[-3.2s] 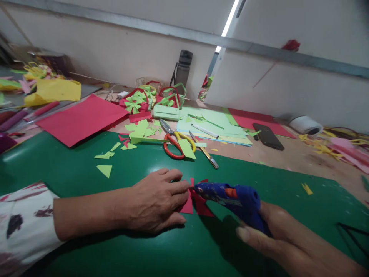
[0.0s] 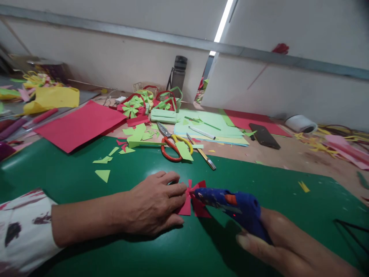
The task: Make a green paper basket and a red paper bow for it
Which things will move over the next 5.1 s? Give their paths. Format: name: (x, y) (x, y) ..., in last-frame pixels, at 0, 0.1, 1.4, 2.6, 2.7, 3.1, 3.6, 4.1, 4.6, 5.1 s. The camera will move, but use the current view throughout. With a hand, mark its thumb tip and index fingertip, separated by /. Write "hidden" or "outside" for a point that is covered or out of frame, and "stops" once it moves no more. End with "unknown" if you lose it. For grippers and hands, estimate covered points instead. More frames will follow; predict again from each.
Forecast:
blue hot glue gun: hidden (238, 202) (239, 216) (247, 170) stops
left hand: (186, 224)/(183, 207) (187, 225)/(185, 206) (185, 224)/(184, 208) (186, 222)/(183, 207) (186, 222)/(184, 207) (186, 223)/(185, 205) (186, 223)/(185, 205) (187, 223)/(187, 204) (200, 229)/(191, 203) (205, 224)/(188, 205)

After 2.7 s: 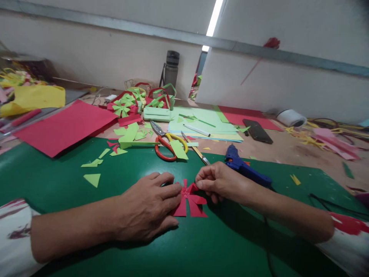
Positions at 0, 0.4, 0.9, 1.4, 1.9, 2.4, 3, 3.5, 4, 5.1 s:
left hand: (180, 223)/(179, 207) (181, 223)/(180, 205) (181, 223)/(180, 205) (182, 223)/(182, 203) (195, 229)/(186, 203) (199, 224)/(183, 204) (199, 226)/(187, 204) (192, 221)/(182, 205) (190, 229)/(180, 208) (188, 230)/(181, 208)
right hand: (195, 185)/(198, 188) (191, 186)/(196, 189) (193, 187)/(197, 189) (194, 186)/(197, 190) (194, 187)/(196, 190) (206, 198)/(201, 196) (194, 194)/(199, 199) (194, 198)/(197, 198) (195, 200)/(199, 199) (190, 198)/(197, 197)

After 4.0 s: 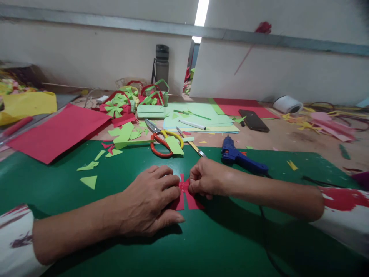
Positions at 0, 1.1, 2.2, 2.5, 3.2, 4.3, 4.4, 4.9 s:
blue hot glue gun: (237, 158) (237, 158) (237, 158) (237, 158) (237, 158) (253, 158) (252, 173) (231, 197)
right hand: (193, 193)/(196, 192) (188, 192)/(194, 191) (190, 186)/(192, 188) (192, 185)/(194, 193) (190, 171)/(190, 179) (244, 179)/(244, 189) (241, 198)/(237, 205) (236, 221)/(224, 192)

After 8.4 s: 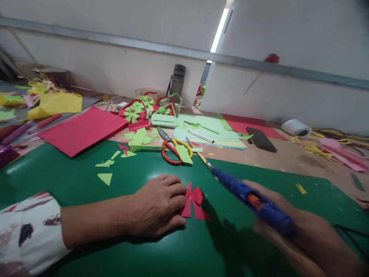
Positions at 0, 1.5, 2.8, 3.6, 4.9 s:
red paper bow: (192, 202) (191, 203) (180, 183) (175, 184) (175, 179)
left hand: (189, 224)/(185, 211) (188, 221)/(185, 210) (181, 176)/(184, 185) (180, 177)/(177, 183) (181, 169)/(180, 177)

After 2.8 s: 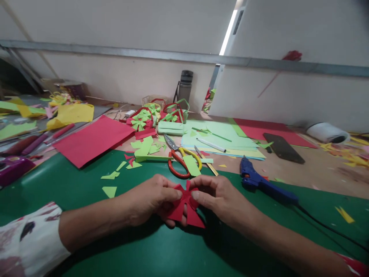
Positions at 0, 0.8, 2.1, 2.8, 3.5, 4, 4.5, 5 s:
left hand: (188, 197)/(191, 207) (186, 199)/(183, 206) (188, 189)/(187, 198) (190, 192)/(188, 204) (192, 193)/(189, 202) (191, 199)/(188, 203) (192, 204)/(191, 203) (198, 207)/(198, 210)
right hand: (192, 196)/(186, 196) (196, 201)/(184, 196) (195, 191)/(189, 186) (201, 198)/(190, 199) (198, 199)/(189, 200) (199, 194)/(187, 199) (196, 193)/(187, 203) (196, 196)/(194, 201)

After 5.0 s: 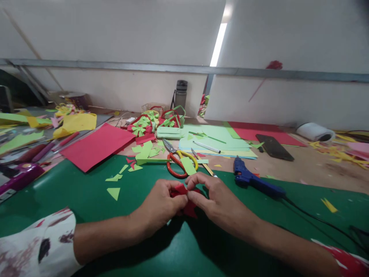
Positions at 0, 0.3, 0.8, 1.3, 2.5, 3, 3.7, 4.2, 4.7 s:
red paper bow: (186, 200) (185, 195) (187, 195) (185, 196) (186, 203) (187, 202) (198, 201) (193, 196) (193, 192)
left hand: (194, 200)/(193, 203) (196, 197)/(196, 190) (194, 197)/(194, 191) (193, 199)/(192, 192) (195, 197)/(188, 200) (195, 192)/(191, 199) (191, 188)/(186, 199) (173, 146)/(170, 154) (165, 125)/(162, 123)
right hand: (192, 191)/(190, 195) (194, 189)/(194, 195) (193, 187)/(193, 194) (192, 190)/(191, 195) (191, 192)/(195, 200) (191, 191)/(195, 197) (201, 185)/(207, 193) (197, 180)/(202, 190) (198, 180)/(203, 189)

